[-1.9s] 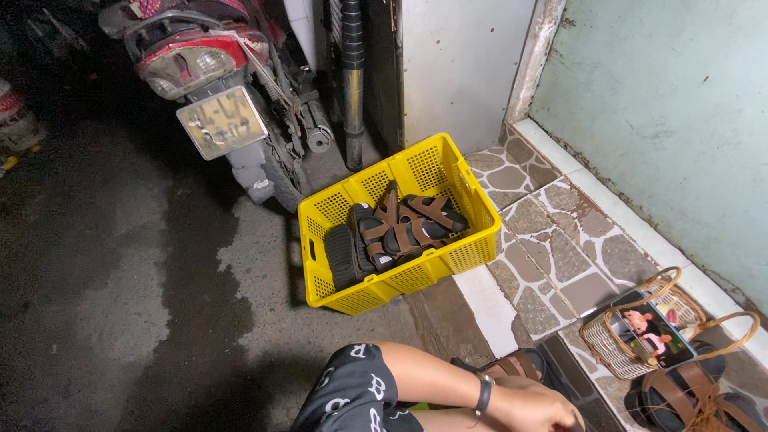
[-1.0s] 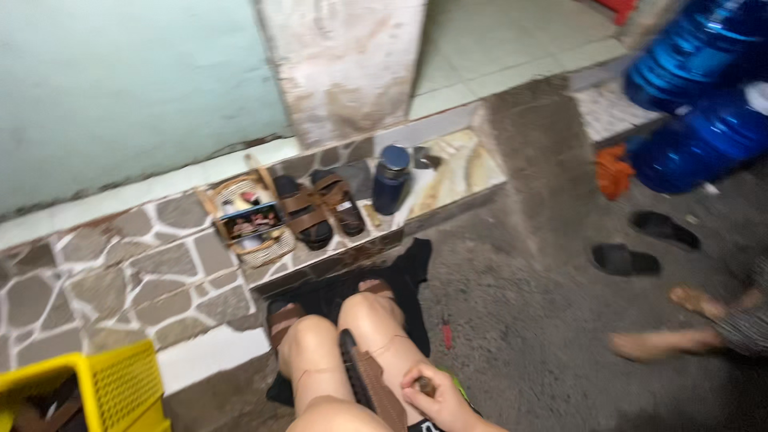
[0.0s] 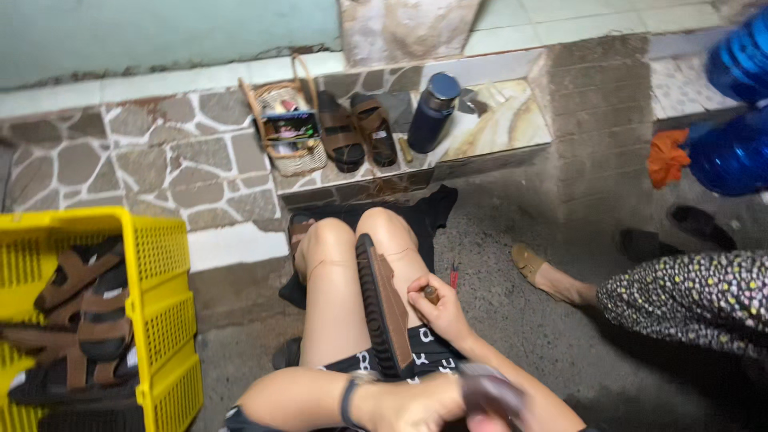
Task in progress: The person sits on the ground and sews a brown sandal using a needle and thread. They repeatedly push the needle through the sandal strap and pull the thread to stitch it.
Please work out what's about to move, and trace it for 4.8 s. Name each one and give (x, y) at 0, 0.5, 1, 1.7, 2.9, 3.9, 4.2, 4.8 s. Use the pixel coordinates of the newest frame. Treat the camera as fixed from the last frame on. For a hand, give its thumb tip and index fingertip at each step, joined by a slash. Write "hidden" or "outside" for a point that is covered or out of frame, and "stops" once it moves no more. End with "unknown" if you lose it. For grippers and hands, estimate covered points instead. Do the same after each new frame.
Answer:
brown sandal with black sole: (383, 306) (383, 306) (390, 309) (389, 305) (390, 302) (385, 289) (385, 297) (387, 303)
wooden-handled sewing awl: (430, 293) (437, 283) (404, 249) (408, 252) (394, 260) (418, 261) (414, 273) (412, 258)
right hand: (411, 302)/(409, 295) (426, 294)/(426, 279) (404, 266)/(387, 257) (409, 266)/(388, 263) (390, 269)/(391, 260) (398, 279)/(394, 244) (394, 282)/(395, 284) (397, 262)/(393, 254)

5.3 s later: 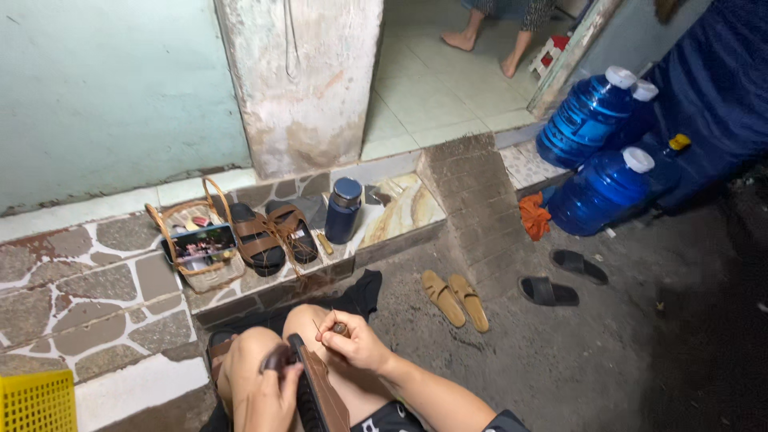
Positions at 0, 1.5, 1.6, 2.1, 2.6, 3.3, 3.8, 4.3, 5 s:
brown sandal with black sole: (317, 391) (306, 373) (304, 367) (320, 397) (315, 371) (302, 410) (314, 371) (321, 388) (316, 385)
wooden-handled sewing awl: (338, 328) (330, 315) (330, 317) hidden hidden hidden (373, 347) (373, 367) (361, 373)
left hand: (299, 371)/(286, 346) (299, 374)/(274, 379) (301, 372)/(273, 375) (210, 381)/(209, 383) (332, 368)/(294, 319) (285, 366)/(265, 324) (314, 379)/(305, 336) (321, 394)/(317, 352) (319, 388)/(314, 347)
right hand: (322, 339)/(322, 343) (315, 328)/(316, 328) (316, 329)/(319, 328) (340, 310)/(333, 304) (349, 238)/(346, 226) (381, 333)/(377, 314) (366, 361)/(362, 348) (359, 379)/(354, 359) (415, 335)/(412, 341)

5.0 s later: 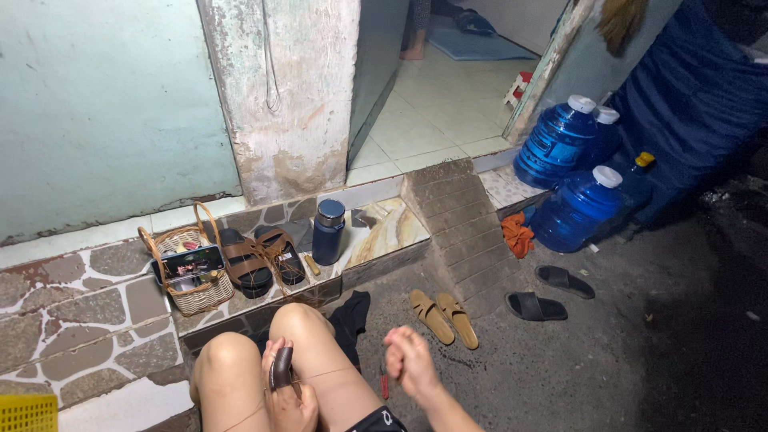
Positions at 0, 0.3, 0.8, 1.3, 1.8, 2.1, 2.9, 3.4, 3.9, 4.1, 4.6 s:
brown sandal with black sole: (292, 390) (291, 377) (288, 370) (297, 384) (300, 405) (289, 392) (286, 392) (289, 401) (288, 393) (289, 395) (294, 395)
wooden-handled sewing awl: (337, 380) (332, 384) (325, 389) (351, 373) (328, 367) (311, 363) (320, 349) (316, 353) (311, 357) (305, 357) (325, 344)
brown sewing thread: (330, 373) (329, 368) (309, 364) (322, 370) hidden hidden hidden hidden hidden hidden hidden
left hand: (294, 394)/(288, 351) (294, 383)/(284, 342) (294, 378)/(278, 338) (305, 385)/(271, 351) (300, 392)/(270, 352) (306, 388)/(272, 342) (294, 382)/(280, 338) (303, 386)/(287, 341) (294, 377)/(283, 377) (287, 378)/(291, 362) (297, 374)/(291, 364)
right hand: (392, 343)/(389, 348) (380, 352)/(379, 358) (309, 399)/(312, 390) (342, 380)/(338, 361) (328, 379)/(315, 372) (320, 370)/(304, 363) (323, 361)/(301, 358) (313, 365)/(291, 359) (314, 371)/(314, 356) (308, 371)/(303, 356) (327, 359)/(309, 357)

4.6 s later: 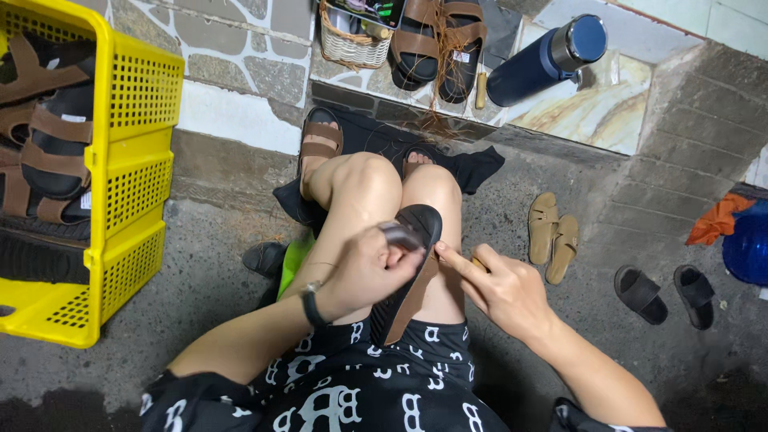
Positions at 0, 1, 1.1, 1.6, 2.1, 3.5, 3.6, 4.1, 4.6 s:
wooden-handled sewing awl: (475, 263) (448, 270) (444, 257) (455, 279) (466, 261) (459, 240) (461, 240) (454, 242) (446, 245)
brown sewing thread: hidden (408, 246) (405, 242) (430, 261) (423, 241) (407, 237) (407, 236) (414, 241) (422, 245)
left hand: (423, 263)/(423, 246) (420, 274)/(401, 241) (420, 274)/(406, 222) (413, 271)/(381, 262) (379, 196)/(413, 217) (415, 261)/(418, 225) (419, 262)/(422, 226) (416, 257)/(419, 227) (414, 269)/(418, 269)
right hand: (466, 279)/(449, 260) (444, 288)/(452, 240) (439, 273)/(437, 237) (441, 276)/(444, 276) (443, 255)/(434, 249) (461, 257)/(442, 243) (464, 255)/(445, 242) (446, 253)/(427, 240) (448, 263)/(449, 248)

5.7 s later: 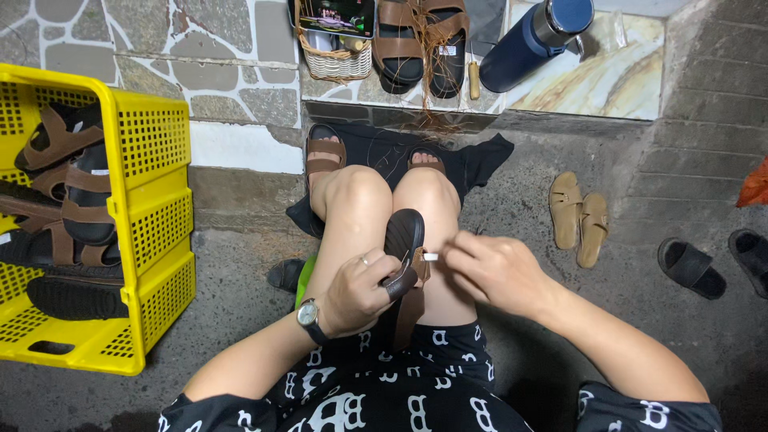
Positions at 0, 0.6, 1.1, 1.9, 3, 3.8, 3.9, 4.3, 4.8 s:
wooden-handled sewing awl: (434, 257) (435, 265) (433, 261) (434, 261) hidden (440, 251) (438, 251) (458, 256) (435, 291)
brown sewing thread: hidden (397, 250) (377, 227) (393, 240) hidden (409, 252) (409, 252) (408, 257) (435, 252)
left hand: (410, 285)/(398, 290) (411, 272)/(394, 233) (315, 192)/(346, 207) (398, 264)/(370, 244) (418, 279)/(423, 219) (398, 281)/(409, 260) (397, 268)/(406, 256) (408, 274)/(405, 254) (417, 282)/(404, 256)
right hand: (450, 271)/(444, 266) (439, 271)/(436, 262) (431, 255)/(418, 243) (423, 262)/(422, 260) (453, 264)/(427, 246) (442, 268)/(440, 252) (440, 267)/(438, 252) (449, 276)/(435, 261) (446, 301)/(422, 288)

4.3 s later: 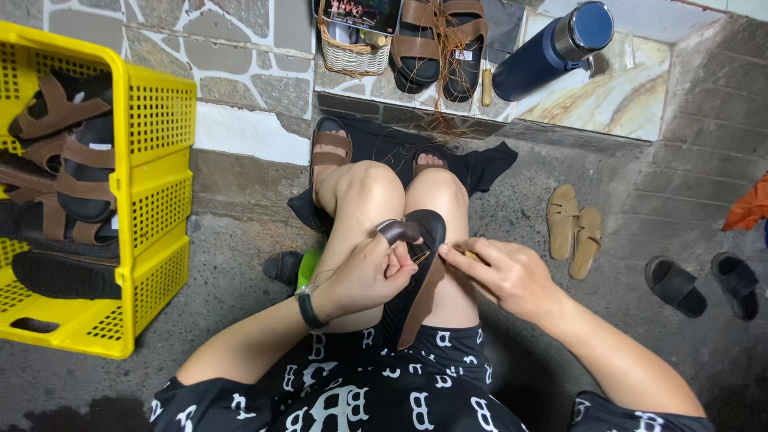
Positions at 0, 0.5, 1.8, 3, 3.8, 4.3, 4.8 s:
brown sandal with black sole: (414, 280) (417, 280) (414, 277) (435, 267) (457, 224) (434, 253) (418, 278)
wooden-handled sewing awl: (470, 256) (446, 289) (439, 290) hidden hidden hidden hidden
red thread snips: hidden (472, 246) (472, 246) (472, 246) (474, 238) (481, 231) (461, 261)
brown sewing thread: (419, 253) (447, 250) (408, 250) hidden hidden hidden (362, 215)
left hand: (417, 270)/(416, 250) (427, 279)/(416, 252) (405, 268)/(390, 270) (449, 273)/(445, 226) (461, 233)/(465, 226) (427, 269)/(411, 234) (415, 273)/(409, 265)
right hand: (460, 275)/(447, 259) (456, 299)/(432, 286) (428, 288)/(424, 288) (496, 145)/(492, 142) (465, 240)/(476, 246) (485, 227)/(484, 225) (432, 272)/(442, 251)

